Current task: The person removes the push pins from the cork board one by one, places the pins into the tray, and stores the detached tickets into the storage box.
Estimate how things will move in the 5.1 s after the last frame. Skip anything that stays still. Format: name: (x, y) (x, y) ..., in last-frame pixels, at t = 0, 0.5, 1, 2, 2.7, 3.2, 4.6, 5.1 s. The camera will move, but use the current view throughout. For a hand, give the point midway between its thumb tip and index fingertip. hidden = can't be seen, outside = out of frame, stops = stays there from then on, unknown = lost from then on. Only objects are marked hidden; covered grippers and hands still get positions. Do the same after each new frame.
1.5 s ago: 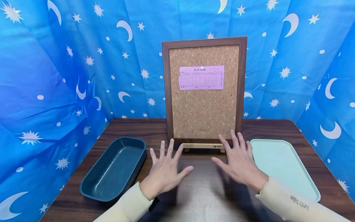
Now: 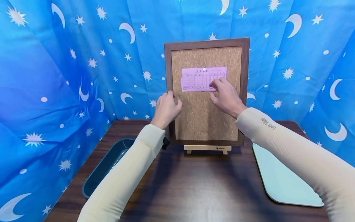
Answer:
pink paper ticket: (204, 80) (204, 80) (204, 80) (204, 80) (202, 81) (202, 81) (196, 77) (178, 81)
left hand: (170, 99) (171, 87) (172, 81) (176, 82) (176, 78) (175, 78) (169, 75) (151, 80)
right hand: (202, 91) (198, 80) (197, 73) (195, 73) (195, 72) (194, 72) (207, 82) (222, 90)

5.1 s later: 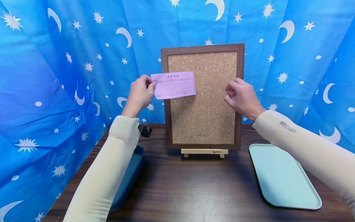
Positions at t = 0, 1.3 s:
pink paper ticket: (174, 85) (111, 159)
left hand: (148, 84) (89, 155)
right hand: (218, 94) (257, 147)

